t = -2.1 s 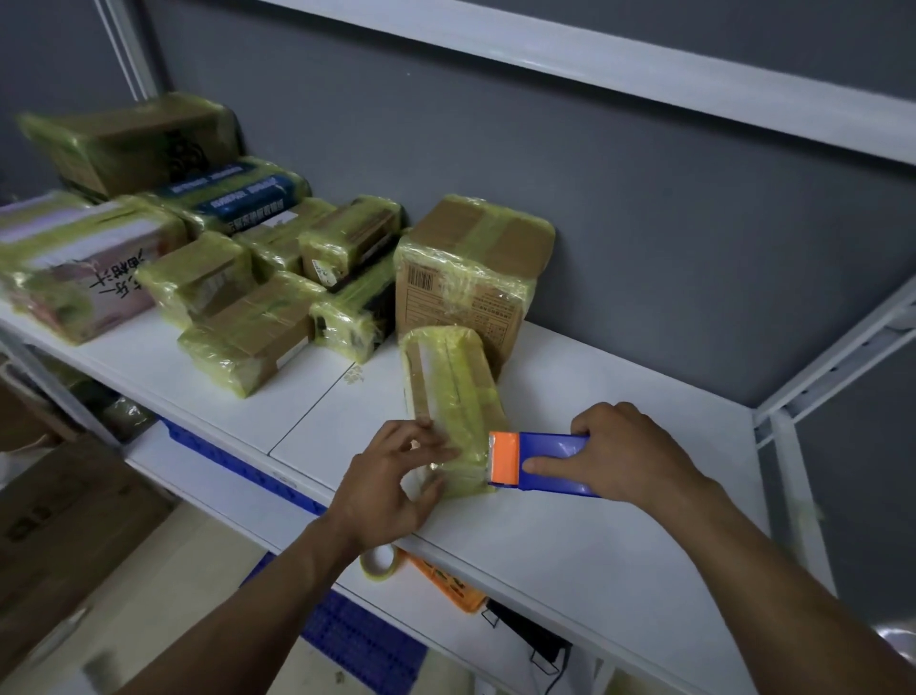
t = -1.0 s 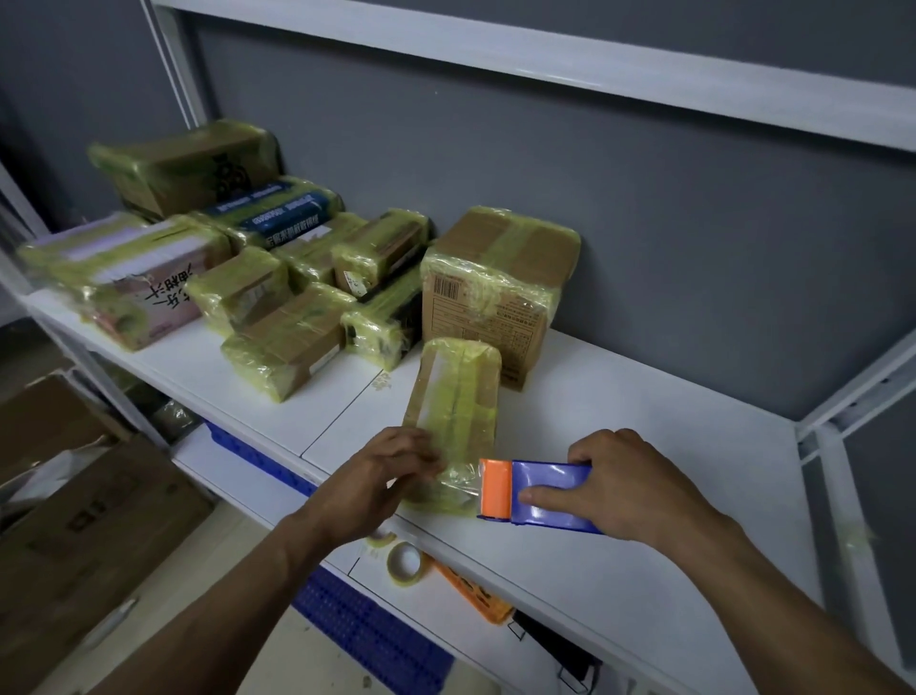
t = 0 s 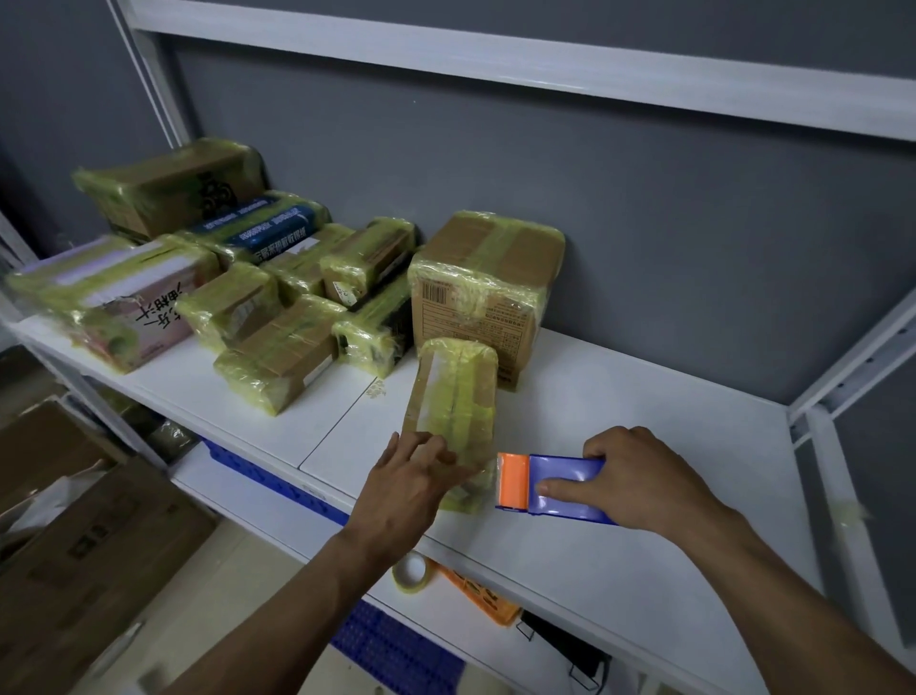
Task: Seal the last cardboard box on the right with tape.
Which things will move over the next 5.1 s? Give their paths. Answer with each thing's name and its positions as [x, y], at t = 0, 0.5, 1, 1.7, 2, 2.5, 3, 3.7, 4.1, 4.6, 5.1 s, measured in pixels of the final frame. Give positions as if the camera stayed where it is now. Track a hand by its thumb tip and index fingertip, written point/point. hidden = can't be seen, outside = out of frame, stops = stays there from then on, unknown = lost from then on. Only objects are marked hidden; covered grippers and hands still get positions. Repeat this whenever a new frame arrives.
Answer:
small cardboard box wrapped in yellow tape: [451, 420] [441, 414] [441, 410] [439, 410] [435, 417] [452, 434] [487, 465] [456, 410] stops
blue and orange tape dispenser: [555, 487] [588, 489] [549, 486] [515, 476] [533, 467] [587, 434] [613, 434] [572, 468] [547, 479] [529, 480] [510, 460]
left hand: [444, 500]/[473, 467] [453, 477]/[458, 459] [476, 478]/[460, 457] [488, 479]/[425, 421] [472, 487]/[417, 427] [440, 501]/[407, 427] [420, 434]/[451, 382] [469, 461]/[470, 404] [466, 437]/[486, 447] [387, 446]/[402, 447] [380, 458]/[379, 460]
right hand: [538, 482]/[588, 477] [570, 484]/[627, 493] [536, 490]/[575, 468] [490, 471]/[542, 464] [523, 461]/[569, 464] [579, 414]/[613, 459] [607, 414]/[643, 458] [568, 455]/[595, 477] [547, 471]/[562, 481] [522, 478]/[545, 482] [498, 459]/[546, 456]

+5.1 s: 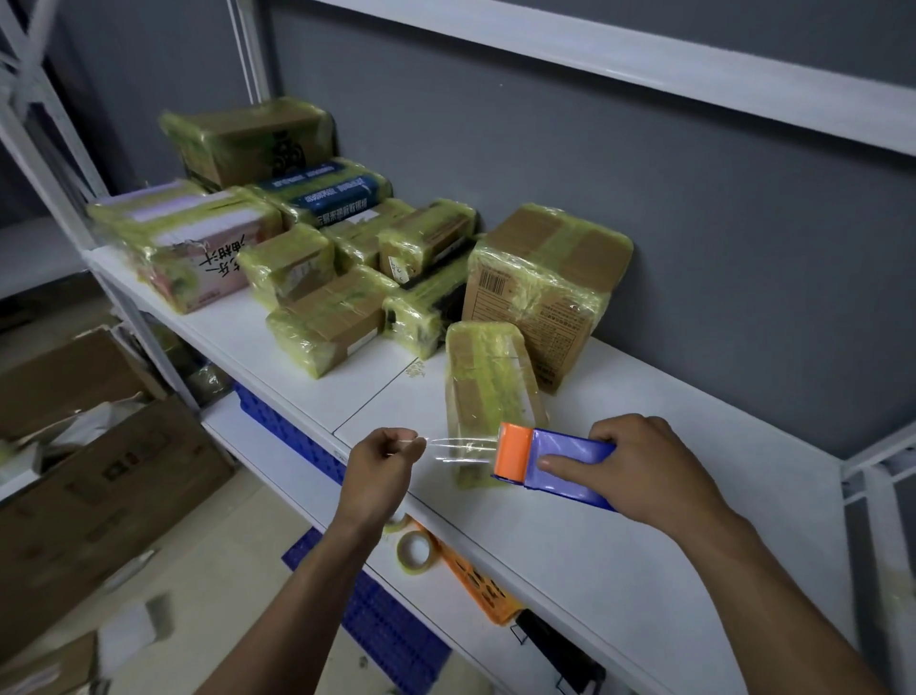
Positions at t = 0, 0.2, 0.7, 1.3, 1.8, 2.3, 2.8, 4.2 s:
blue and orange tape dispenser: [555, 464] [548, 458] [548, 457] [548, 459] [566, 464] [584, 455] [579, 458] [603, 489]
left hand: [419, 439]/[417, 440] [429, 437]/[422, 433] [443, 430]/[437, 425] [475, 458]/[485, 429] [476, 454]/[473, 436] [483, 463]/[500, 437] [484, 462]/[500, 431] [474, 457]/[484, 443]
right hand: [547, 461]/[591, 466] [528, 458]/[579, 450] [526, 456]/[579, 448] [528, 458]/[582, 455] [550, 460]/[603, 470] [565, 454]/[617, 452] [563, 451]/[616, 462] [588, 480]/[640, 498]

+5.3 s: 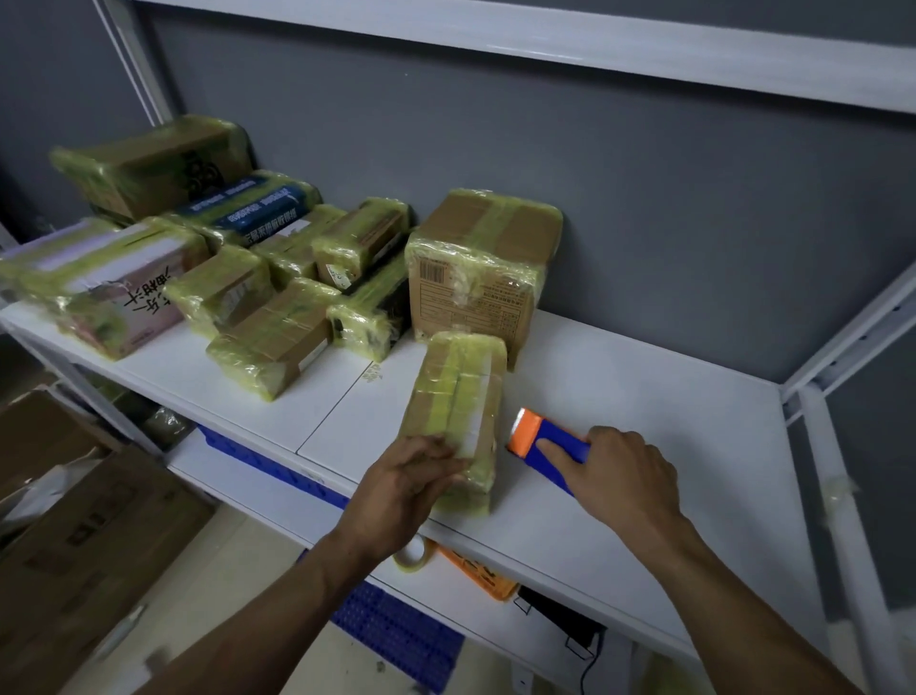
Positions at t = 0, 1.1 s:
small cardboard box wrapped in yellow tape: [454, 418] [582, 318]
blue and orange tape dispenser: [552, 450] [704, 431]
left hand: [452, 481]/[465, 460] [635, 383]/[620, 354]
right hand: [545, 443]/[588, 459] [687, 444]/[738, 430]

